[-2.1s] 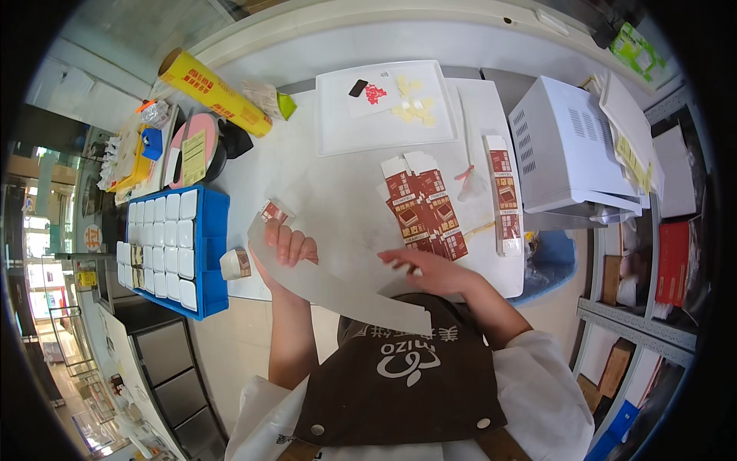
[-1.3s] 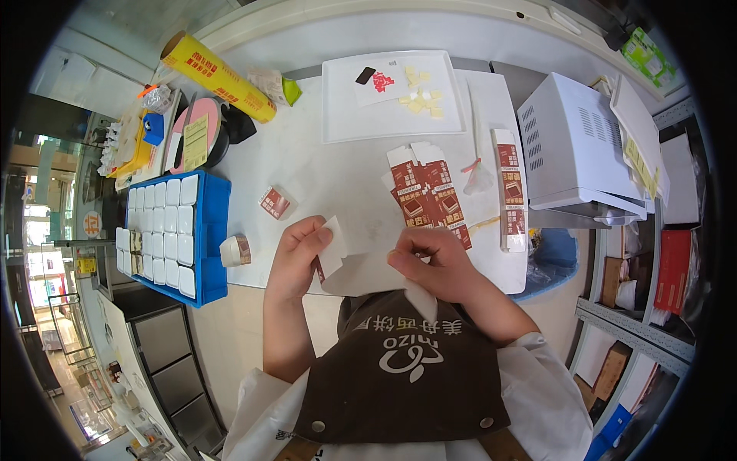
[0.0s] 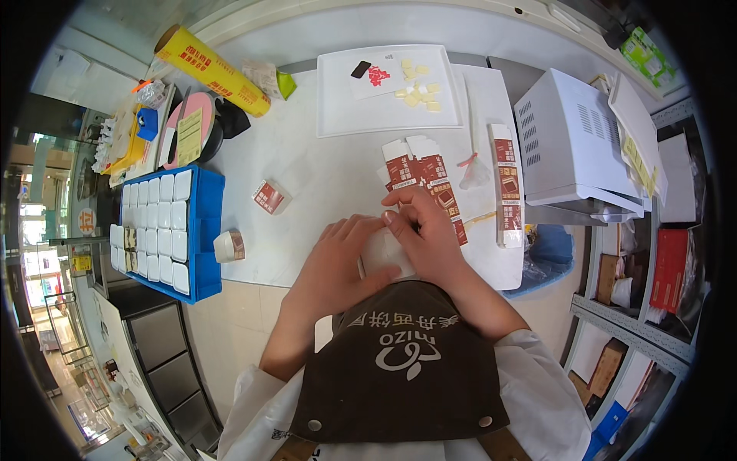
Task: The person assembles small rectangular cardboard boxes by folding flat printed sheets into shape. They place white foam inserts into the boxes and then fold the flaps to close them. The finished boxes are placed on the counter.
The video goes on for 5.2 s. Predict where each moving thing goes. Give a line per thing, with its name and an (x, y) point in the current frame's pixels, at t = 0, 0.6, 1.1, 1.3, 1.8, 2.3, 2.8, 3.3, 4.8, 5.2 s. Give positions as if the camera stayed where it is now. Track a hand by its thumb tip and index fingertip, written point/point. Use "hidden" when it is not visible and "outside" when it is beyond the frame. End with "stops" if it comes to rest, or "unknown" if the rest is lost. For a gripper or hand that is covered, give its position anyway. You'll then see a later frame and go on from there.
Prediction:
red and white printed cardboard sleeve: (382, 256) (386, 252) (378, 231) (380, 239) (390, 263) (388, 254) (303, 207) stops
red and white printed cardboard sleeve: hidden hidden hidden hidden hidden hidden hidden (442, 196) (389, 192) (382, 187)
left hand: (394, 263)/(386, 224) (382, 265)/(371, 217) (357, 230)/(354, 188) (359, 222)/(367, 196) (363, 229)/(377, 236) (378, 227)/(393, 228) (281, 207)/(299, 207) (297, 228)/(305, 228) (396, 219)/(390, 200) (395, 220)/(380, 191)
right hand: (389, 217)/(388, 203) (405, 203)/(392, 197) (396, 220)/(384, 209) (387, 240)/(376, 225) (405, 228)/(396, 204) (394, 231)/(386, 205) (418, 223)/(424, 195) (446, 229)/(458, 205) (404, 250)/(408, 206) (395, 254)/(401, 203)

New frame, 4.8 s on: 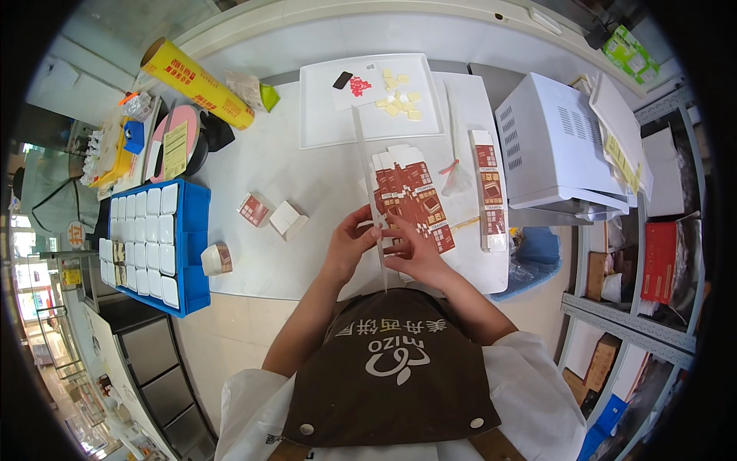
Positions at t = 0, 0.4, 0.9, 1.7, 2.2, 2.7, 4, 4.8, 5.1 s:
red and white printed cardboard sleeve: (372, 202) (365, 198) (325, 208) (357, 267) (359, 275) (362, 280) (377, 265) (370, 241) (353, 230)
red and white printed cardboard sleeve: (374, 204) (368, 204) (418, 187) (443, 207) stops
left hand: (379, 228)/(374, 210) (378, 229)/(363, 201) (333, 229)/(336, 199) (320, 225)/(338, 221) (347, 244)/(334, 265) (348, 253)/(331, 270) (389, 288)/(377, 240) (337, 250)/(331, 211) (304, 222)/(341, 210)
right hand: (388, 259)/(390, 215) (379, 263)/(384, 212) (413, 247)/(418, 206) (381, 248)/(382, 234) (386, 273)/(376, 242) (386, 285)/(369, 259) (390, 231)/(388, 224) (417, 213)/(384, 217) (385, 248)/(370, 243)

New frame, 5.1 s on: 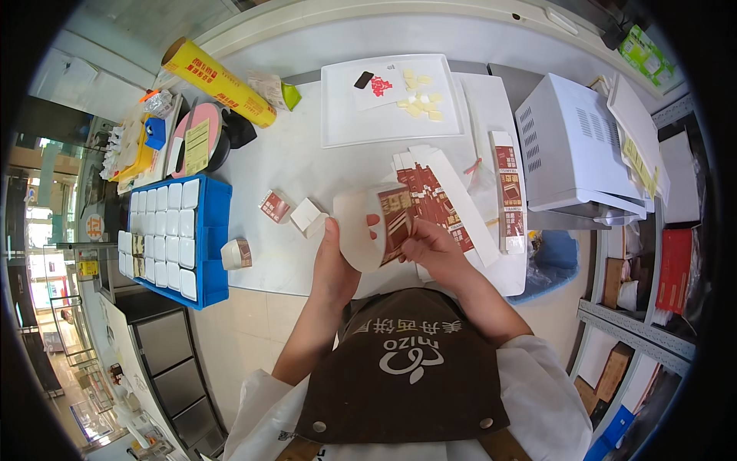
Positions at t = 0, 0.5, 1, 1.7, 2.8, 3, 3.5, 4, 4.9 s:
red and white printed cardboard sleeve: (373, 227) (391, 237) (362, 220) (352, 214) (346, 216) stops
red and white printed cardboard sleeve: (464, 205) (464, 205) (464, 205) (464, 205) (392, 200) (333, 222) (240, 268) (231, 287) (335, 285)
left hand: (325, 218)/(362, 207) (386, 270)/(389, 221) (368, 239)/(361, 230) (366, 231)/(359, 212) (387, 249)/(381, 238) (363, 226)/(367, 210) (242, 218)/(281, 205) (228, 225)/(241, 236) (338, 242)/(330, 261)
right hand: (405, 245)/(390, 240) (405, 244)/(385, 237) (400, 247)/(398, 230) (466, 240)/(478, 217) (418, 244)/(430, 215) (408, 268)/(400, 237) (424, 280)/(408, 256) (399, 281)/(380, 258) (398, 273)/(415, 273)

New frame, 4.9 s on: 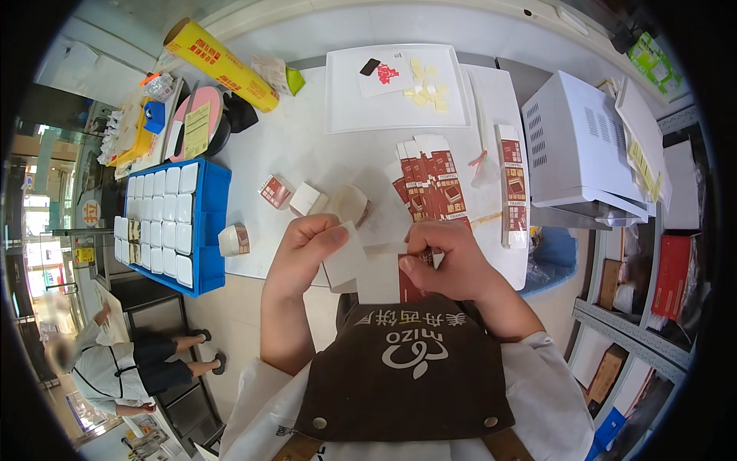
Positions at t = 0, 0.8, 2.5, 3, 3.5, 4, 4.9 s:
red and white printed cardboard sleeve: (371, 272) (395, 269) (384, 226) (378, 221) (283, 224) (296, 223) (296, 223)
red and white printed cardboard sleeve: hidden hidden hidden (449, 195) (449, 195) (449, 192) (412, 208)
left hand: (341, 229)/(333, 249) (366, 244)/(352, 262) (323, 220)/(362, 198) (340, 237)/(376, 227) (283, 236)/(304, 237) (334, 238)/(351, 244) (439, 225)/(433, 212)
right hand: (403, 262)/(421, 263) (408, 258)/(421, 256) (426, 234)/(413, 218) (410, 217)/(397, 206) (450, 235)/(472, 220) (449, 236)/(468, 230) (465, 246)/(455, 234)

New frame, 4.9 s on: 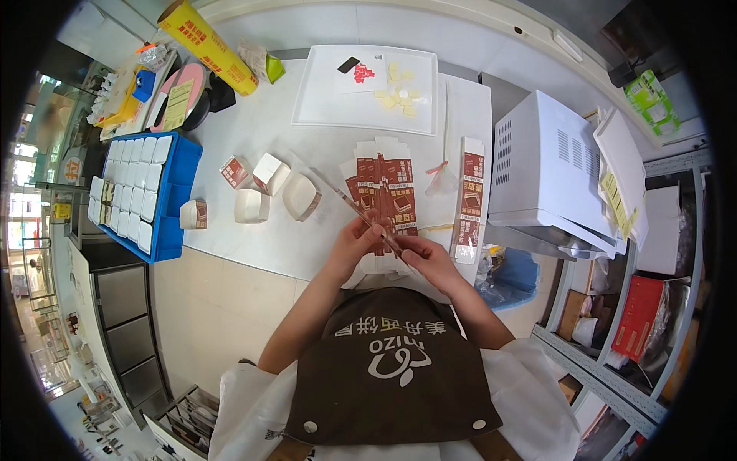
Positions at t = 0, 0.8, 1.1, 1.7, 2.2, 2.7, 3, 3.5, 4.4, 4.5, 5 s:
red and white printed cardboard sleeve: (351, 205) (284, 243) (256, 260) (255, 307) (263, 297) (261, 302) (262, 302) (274, 298) (284, 278) (283, 275) (267, 264)
red and white printed cardboard sleeve: (354, 207) (398, 185) stops
left hand: (377, 225)/(378, 213) (231, 203)/(230, 182) (185, 235)/(197, 200) (248, 251)/(265, 244) (276, 247)/(281, 250) (281, 259)/(284, 263) (287, 267)/(286, 272) (300, 272)/(297, 275) (319, 303)/(306, 248) (320, 300)/(305, 247) (298, 291)/(283, 229)
right hand: (404, 251)/(398, 238) (377, 272)/(355, 271) (363, 259)/(348, 243) (320, 269)/(310, 264) (306, 299)/(299, 260) (314, 300)/(302, 280) (315, 298)/(302, 278) (323, 268)/(320, 251) (329, 249)/(328, 235) (330, 246)/(329, 233) (340, 233)/(333, 227)

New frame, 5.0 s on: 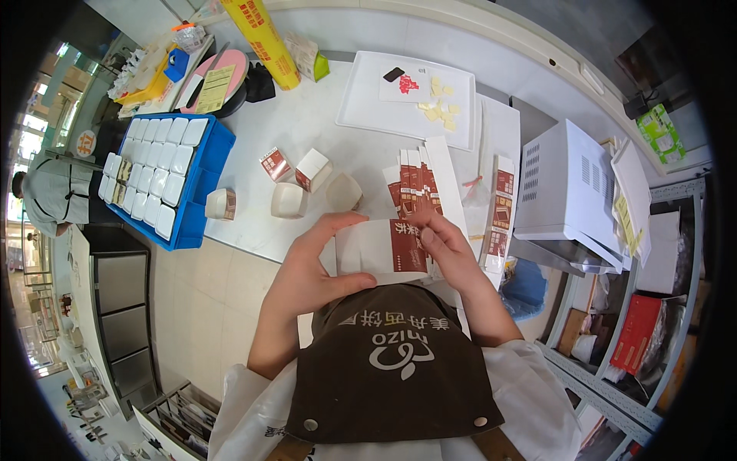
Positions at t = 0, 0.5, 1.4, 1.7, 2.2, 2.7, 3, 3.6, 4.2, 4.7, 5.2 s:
red and white printed cardboard sleeve: (381, 250) (376, 243) (305, 198) (248, 209) (261, 176) stops
red and white printed cardboard sleeve: (447, 190) (447, 190) (447, 190) (447, 190) (447, 190) (410, 183) (365, 212) (323, 254) (362, 257) (366, 265) (369, 270)
left hand: (376, 284)/(364, 221) (336, 245)/(350, 202) (285, 215)/(313, 214) (238, 223)/(259, 227) (272, 216)/(283, 215) (346, 222)/(357, 222) (330, 198)/(346, 189) (248, 197)/(268, 206) (329, 220)/(322, 239) (349, 242)/(339, 255) (353, 238)/(339, 259)
right hand: (416, 230)/(406, 225) (408, 249)/(398, 238) (432, 222)/(439, 206) (451, 245)/(468, 227) (448, 245)/(467, 228) (437, 240)/(443, 225) (402, 265)/(396, 243) (429, 268)/(407, 268) (386, 257)/(386, 241) (381, 265)/(383, 250) (383, 264)/(385, 251)

